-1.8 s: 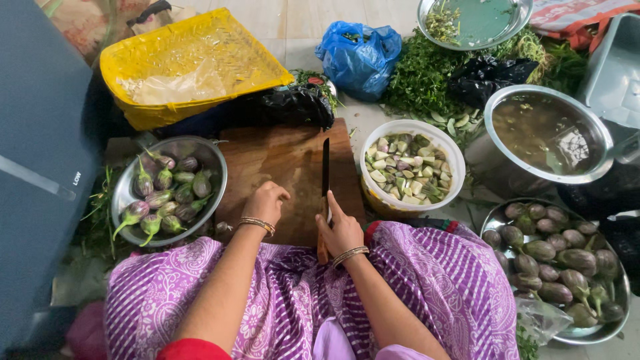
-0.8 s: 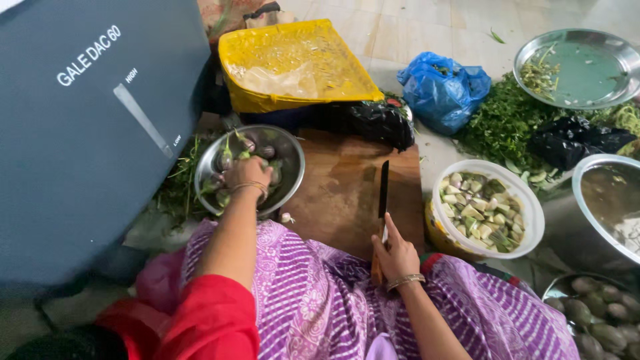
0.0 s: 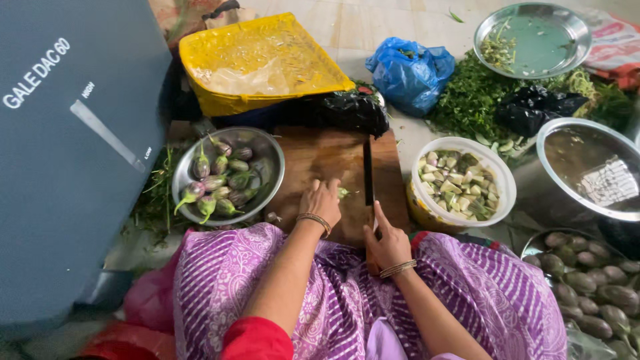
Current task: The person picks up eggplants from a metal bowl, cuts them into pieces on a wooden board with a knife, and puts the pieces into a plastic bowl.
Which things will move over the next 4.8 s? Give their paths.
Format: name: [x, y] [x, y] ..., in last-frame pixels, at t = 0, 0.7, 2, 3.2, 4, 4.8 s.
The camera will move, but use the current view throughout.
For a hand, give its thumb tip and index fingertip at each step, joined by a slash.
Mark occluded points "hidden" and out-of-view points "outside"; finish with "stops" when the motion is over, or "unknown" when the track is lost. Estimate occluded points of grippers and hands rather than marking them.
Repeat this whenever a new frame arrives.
black-bladed knife with wooden handle: [369, 197] [352, 200] [407, 178] [359, 196] stops
small purple-green eggplant: [338, 193] [341, 191] [336, 186] [346, 190] [347, 186] [350, 186]
left hand: [338, 202]/[338, 180] [342, 198]/[341, 187] [343, 195]/[339, 176] [353, 194]/[347, 181] [349, 191]/[345, 184] [348, 193]/[351, 177]
right hand: [365, 229]/[377, 200] [350, 236]/[358, 207] [392, 215]/[409, 194] [360, 235]/[366, 205] [360, 238]/[365, 208] [363, 234]/[369, 203]

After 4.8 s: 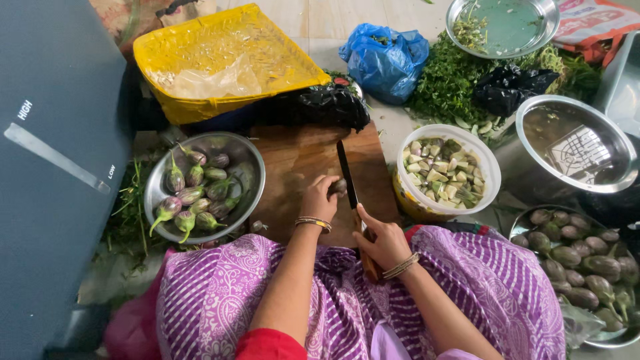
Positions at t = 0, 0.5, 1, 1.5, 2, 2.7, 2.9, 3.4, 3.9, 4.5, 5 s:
black-bladed knife with wooden handle: [352, 197] [349, 198] [337, 192] [329, 190] [338, 206] [346, 205] [347, 206] [346, 205] [334, 201] [352, 201] [356, 202]
small purple-green eggplant: [338, 186] [338, 187] [334, 182] [331, 182] [322, 186] [329, 187] [329, 187] [329, 187] [321, 186] [316, 183] [317, 182]
left hand: [337, 194]/[337, 177] [339, 196]/[340, 179] [333, 188]/[327, 173] [331, 188]/[326, 173] [319, 189]/[314, 171] [330, 208]/[335, 205] [326, 210]/[332, 206] [315, 192]/[293, 153] [325, 194]/[316, 177] [299, 196]/[303, 174] [315, 195]/[317, 189]
right hand: [356, 236]/[360, 203] [352, 237]/[356, 204] [342, 230]/[342, 197] [335, 224]/[333, 196] [345, 245]/[347, 214] [349, 240]/[355, 211] [349, 240]/[355, 211] [349, 240]/[355, 210] [341, 244]/[342, 212] [349, 234]/[359, 205] [352, 233]/[363, 205]

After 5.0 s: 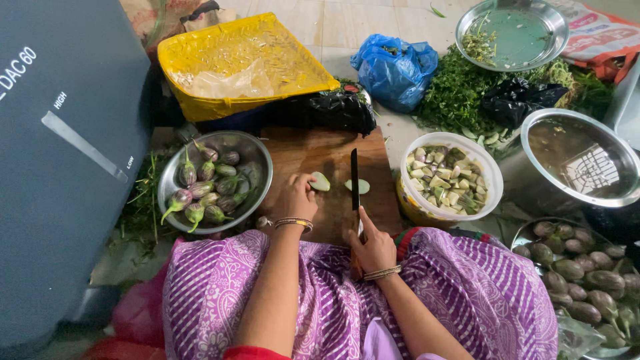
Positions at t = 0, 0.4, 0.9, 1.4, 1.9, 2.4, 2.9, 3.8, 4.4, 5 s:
black-bladed knife with wooden handle: [355, 202] [338, 200] [332, 202] [330, 197] [326, 191] [335, 202] [340, 205] [331, 207] [322, 188] [346, 201]
small purple-green eggplant: [319, 181] [321, 178] [320, 185] [324, 185] [325, 183] [324, 182] [319, 194] [325, 194] [322, 190] [331, 184]
left hand: [316, 194]/[318, 188] [322, 190]/[313, 168] [321, 191]/[317, 171] [321, 195]/[320, 173] [320, 195]/[319, 175] [324, 190]/[317, 177] [316, 201]/[307, 198] [317, 199]/[319, 189] [314, 196]/[312, 181] [327, 189]/[332, 182]
right hand: [350, 232]/[362, 205] [339, 239]/[347, 206] [335, 239]/[339, 207] [337, 235]/[337, 205] [331, 225]/[331, 194] [341, 240]/[342, 210] [340, 242]/[347, 210] [338, 247]/[339, 214] [330, 225]/[330, 195] [346, 240]/[353, 207]

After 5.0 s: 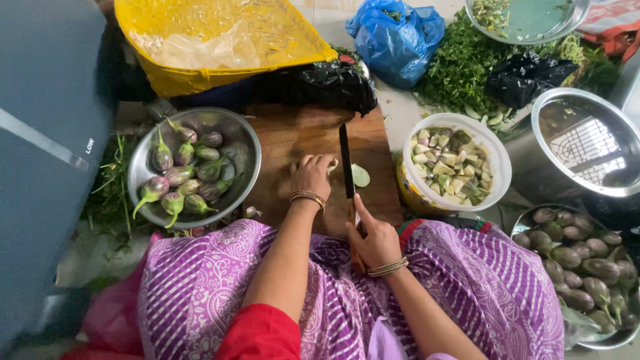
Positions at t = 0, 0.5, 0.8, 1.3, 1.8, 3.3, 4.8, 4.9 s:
black-bladed knife with wooden handle: [349, 186] [336, 189] [335, 186] [343, 169] [364, 184] [348, 173] [373, 176] [374, 179]
small purple-green eggplant: [331, 166] [327, 170] [329, 171] [332, 169] [338, 162] [342, 162] [317, 172] [323, 172]
pale eggplant half: [360, 176] [360, 176] [360, 176] [360, 176] [341, 161] [343, 163] hidden hidden
left hand: [327, 171]/[333, 163] [322, 179]/[318, 167] [320, 175]/[324, 167] [328, 178]/[322, 156] [339, 174]/[340, 156] [341, 170]/[335, 149] [338, 182]/[353, 160] [342, 176]/[355, 168]
right hand: [348, 227]/[357, 193] [342, 231]/[345, 199] [341, 229]/[342, 197] [347, 211]/[352, 179] [361, 221]/[371, 188] [355, 219]/[356, 185] [368, 209]/[383, 179] [367, 210]/[383, 181]

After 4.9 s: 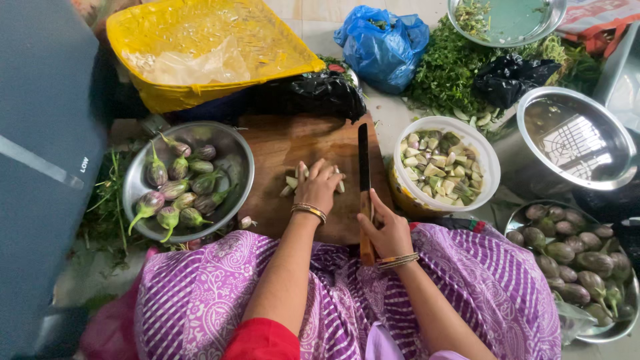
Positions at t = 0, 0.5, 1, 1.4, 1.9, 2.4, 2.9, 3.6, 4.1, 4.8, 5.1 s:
black-bladed knife with wooden handle: [365, 186] [340, 188] [336, 172] [379, 173] [370, 169] [369, 180] [363, 176] [362, 187] [366, 184] [363, 181] [350, 185]
small purple-green eggplant: [314, 181] [323, 175] [325, 172] [322, 175] [340, 176] [347, 126] hidden hidden hidden hidden hidden
small striped purple eggplant with green stem: [156, 171] [156, 171] [156, 171] [156, 171] [156, 171] [156, 171] [156, 171] [180, 150] [201, 132] [328, 181] [326, 177]
left hand: [333, 184]/[346, 176] [328, 181]/[327, 174] [326, 182]/[326, 176] [335, 176]/[310, 154] [348, 174]/[344, 170] [362, 115]/[356, 119] [429, 113]/[421, 110] [203, 166]/[186, 155] [213, 137]/[185, 119] [325, 191]/[319, 174] [327, 186]/[318, 168]
right hand: [360, 217]/[374, 187] [348, 231]/[348, 200] [343, 206]/[345, 179] [388, 206]/[392, 177] [373, 205]/[380, 176] [371, 209]/[377, 183] [368, 212]/[372, 188] [367, 216]/[371, 190] [370, 217]/[377, 187] [372, 216]/[376, 195] [362, 222]/[365, 190]

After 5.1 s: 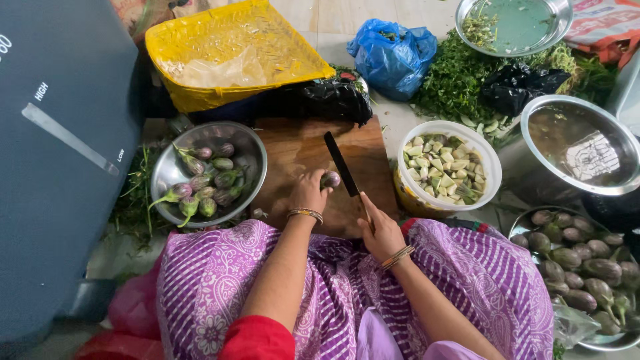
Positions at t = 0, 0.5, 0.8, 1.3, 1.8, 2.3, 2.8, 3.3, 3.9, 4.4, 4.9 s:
black-bladed knife with wooden handle: [351, 187] [353, 185] [352, 185] [348, 191] [340, 189] [337, 193] [383, 181] [337, 187] [336, 189] [325, 194] [318, 182]
small striped purple eggplant with green stem: [330, 180] [321, 183] [322, 186] [329, 182] [330, 179] [328, 179] [319, 178] [322, 180] [322, 178] [321, 173] [317, 169]
left hand: [331, 189]/[324, 172] [327, 185]/[319, 167] [323, 186]/[325, 170] [331, 188]/[331, 174] [331, 191]/[329, 174] [330, 188]/[326, 171] [322, 188]/[319, 166] [327, 183]/[321, 173] [327, 182]/[322, 171] [319, 175]/[314, 162] [321, 177]/[315, 164]
right hand: [361, 222]/[365, 192] [363, 222]/[366, 191] [363, 223]/[365, 192] [358, 224]/[360, 197] [341, 224]/[346, 193] [342, 238]/[344, 205] [370, 211]/[387, 186] [348, 226]/[350, 198] [345, 229]/[345, 201] [332, 237]/[335, 207] [325, 221]/[325, 191]

